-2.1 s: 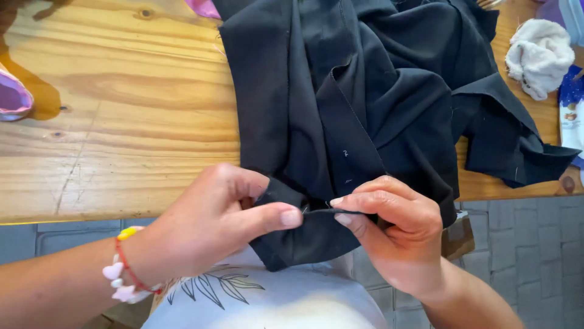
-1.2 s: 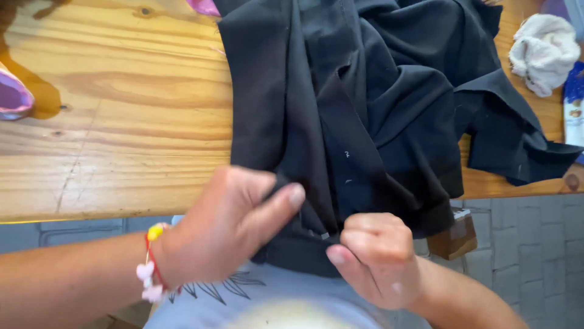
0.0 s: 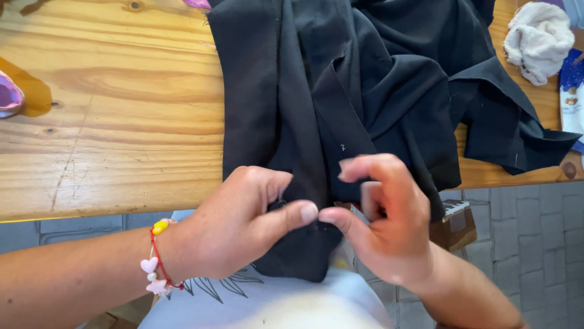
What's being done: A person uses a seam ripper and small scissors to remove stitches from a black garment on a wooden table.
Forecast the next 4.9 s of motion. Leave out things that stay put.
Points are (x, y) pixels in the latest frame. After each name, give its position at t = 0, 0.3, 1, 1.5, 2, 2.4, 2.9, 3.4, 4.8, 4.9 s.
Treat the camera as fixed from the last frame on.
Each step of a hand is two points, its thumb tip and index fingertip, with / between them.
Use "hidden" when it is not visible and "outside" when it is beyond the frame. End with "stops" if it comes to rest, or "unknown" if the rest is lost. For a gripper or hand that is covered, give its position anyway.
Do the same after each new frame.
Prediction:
black garment: (345, 114) (345, 115) (346, 113) (344, 113) (349, 114) (346, 116) (344, 117) (343, 117) (368, 81) (368, 70)
scissors with red and black handles: hidden hidden hidden (342, 238) (345, 233) (347, 228) (350, 223) hidden hidden hidden
left hand: (316, 205)/(258, 214) (307, 190)/(256, 209) (332, 283)/(276, 282) (315, 298)/(260, 288) (316, 269)/(316, 257) (318, 213)/(315, 218) (330, 212)/(312, 211) (328, 221)/(310, 229) outside outside
right hand: (326, 214)/(351, 173) (329, 219)/(327, 218) (345, 302)/(351, 283) (325, 307)/(372, 306) (329, 284)/(321, 193) (350, 197)/(355, 208) (353, 188)/(352, 197) (325, 201)/(345, 205) (538, 91)/(516, 83) (566, 74)/(544, 67)

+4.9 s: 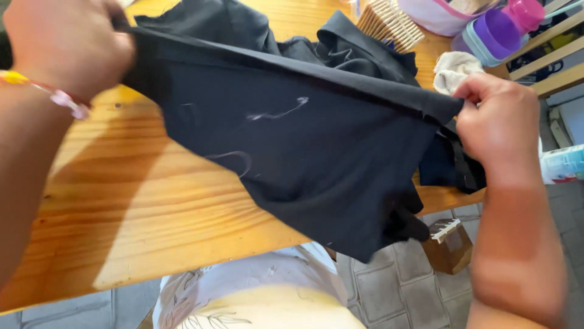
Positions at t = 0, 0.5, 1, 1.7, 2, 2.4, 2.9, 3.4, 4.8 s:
black garment: (315, 123) (315, 82) (310, 124) (293, 129) (294, 127) (292, 135) (301, 109) (286, 150) (273, 128)
scissors with red and black handles: hidden hidden (436, 219) (417, 192) (418, 193) (416, 196) (470, 230) hidden hidden
right hand: (471, 106)/(454, 103) (507, 35)/(507, 28) (370, 224)/(341, 204) (340, 181)/(324, 154) (338, 183)/(324, 156) (339, 188)/(322, 161) (361, 205)/(404, 144) (406, 210)/(385, 176) (425, 182)/(423, 176)

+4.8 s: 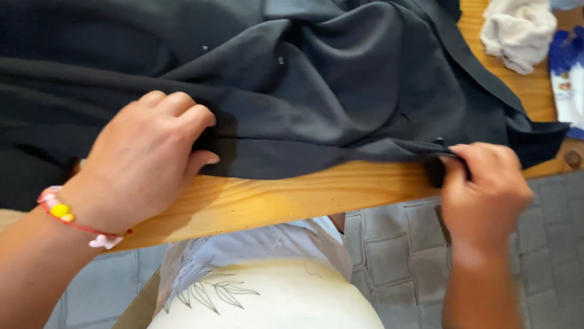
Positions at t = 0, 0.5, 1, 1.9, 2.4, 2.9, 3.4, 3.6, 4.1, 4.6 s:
black garment: (274, 87) (284, 97) (297, 90) (302, 97) (306, 86) (284, 77) (286, 78) (286, 78) (283, 83) (280, 87)
scissors with red and black handles: hidden hidden hidden hidden hidden hidden (402, 198) (407, 202) (397, 204) (389, 204)
right hand: (454, 158)/(453, 151) (461, 184)/(450, 174) (430, 194)/(423, 183) (429, 219)/(429, 195) (411, 190)/(425, 164) (376, 175)/(395, 160) (390, 168)/(397, 169) (399, 159)/(399, 167) (366, 173)/(397, 191) (377, 159)/(386, 187)

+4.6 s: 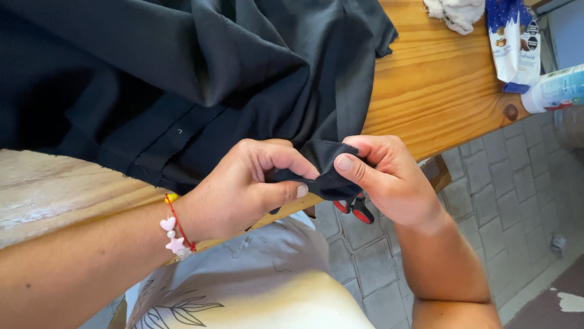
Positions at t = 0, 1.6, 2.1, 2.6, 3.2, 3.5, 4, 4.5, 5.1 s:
black garment: (214, 90) (218, 88) (218, 87) (211, 79) (206, 81) (208, 88) (203, 90) (206, 92) (205, 94)
scissors with red and black handles: (353, 204) hidden (435, 97) (354, 16) (330, 143) (341, 172) (351, 149) (355, 153) (342, 159)
left hand: (300, 190)/(317, 183) (314, 210)/(308, 201) (309, 213)/(304, 197) (301, 210)/(298, 195) (295, 238)/(297, 218) (296, 257)/(303, 240) (282, 212)/(267, 209) (276, 174)/(288, 176) (304, 181)/(298, 171)

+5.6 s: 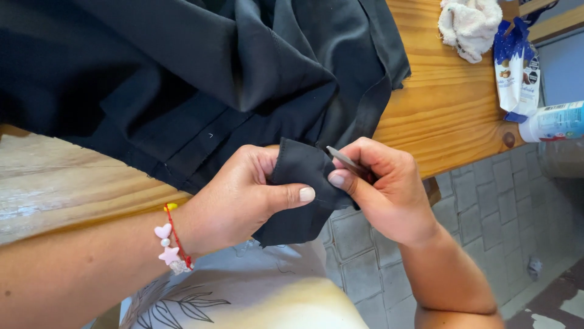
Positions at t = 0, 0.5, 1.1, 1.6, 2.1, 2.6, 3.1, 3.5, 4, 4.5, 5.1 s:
scissors with red and black handles: (354, 165) (353, 170) (395, 160) (394, 169) (392, 168) (397, 174) (400, 173) (398, 175) (392, 178) (402, 184) (404, 187)
left hand: (316, 195)/(330, 180) (311, 182)/(316, 188) (310, 181)/(297, 190) (311, 183)/(310, 188) (311, 185)/(314, 188) (311, 187)/(312, 189) (310, 188)/(312, 190) (310, 189)/(309, 193) (310, 189)/(299, 199) (309, 185)/(297, 199) (312, 186)/(277, 195)
right hand: (331, 172)/(338, 177) (336, 175)/(331, 157) (334, 178)/(330, 173) (334, 181)/(336, 179) (337, 171)/(348, 179) (333, 189)/(342, 175) (324, 189)/(339, 183) (322, 190)/(336, 181) (321, 190)/(333, 187) (325, 190)/(343, 191) (324, 190)/(342, 189)

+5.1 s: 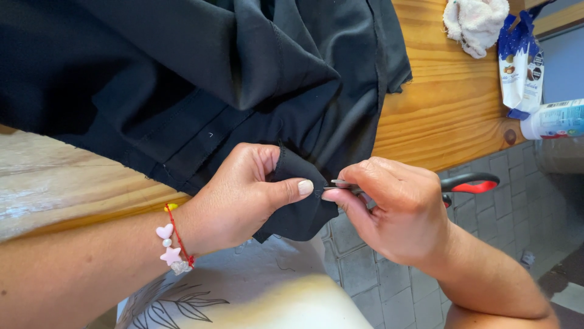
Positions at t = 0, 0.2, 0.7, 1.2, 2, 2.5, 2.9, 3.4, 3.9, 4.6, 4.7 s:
scissors with red and black handles: (411, 186) (406, 184) (397, 191) (382, 187) (367, 174) (418, 170) (445, 191) (445, 188) (448, 189) (435, 191) (434, 189)
left hand: (315, 184)/(280, 194) (314, 184)/(284, 195) (319, 178)/(279, 192) (325, 201)/(317, 185) (323, 192)/(325, 189) (316, 184)/(296, 196) (312, 188)/(291, 198) (312, 188)/(286, 197) stops
right hand: (327, 189)/(346, 188) (325, 189)/(342, 187) (326, 194)/(332, 184) (328, 178)/(331, 182) (328, 179)/(343, 191) (366, 165)/(353, 113) (357, 188)/(341, 180) (362, 192)/(335, 177) (368, 195)/(338, 181) (362, 192)/(345, 190) (364, 188)/(345, 181)

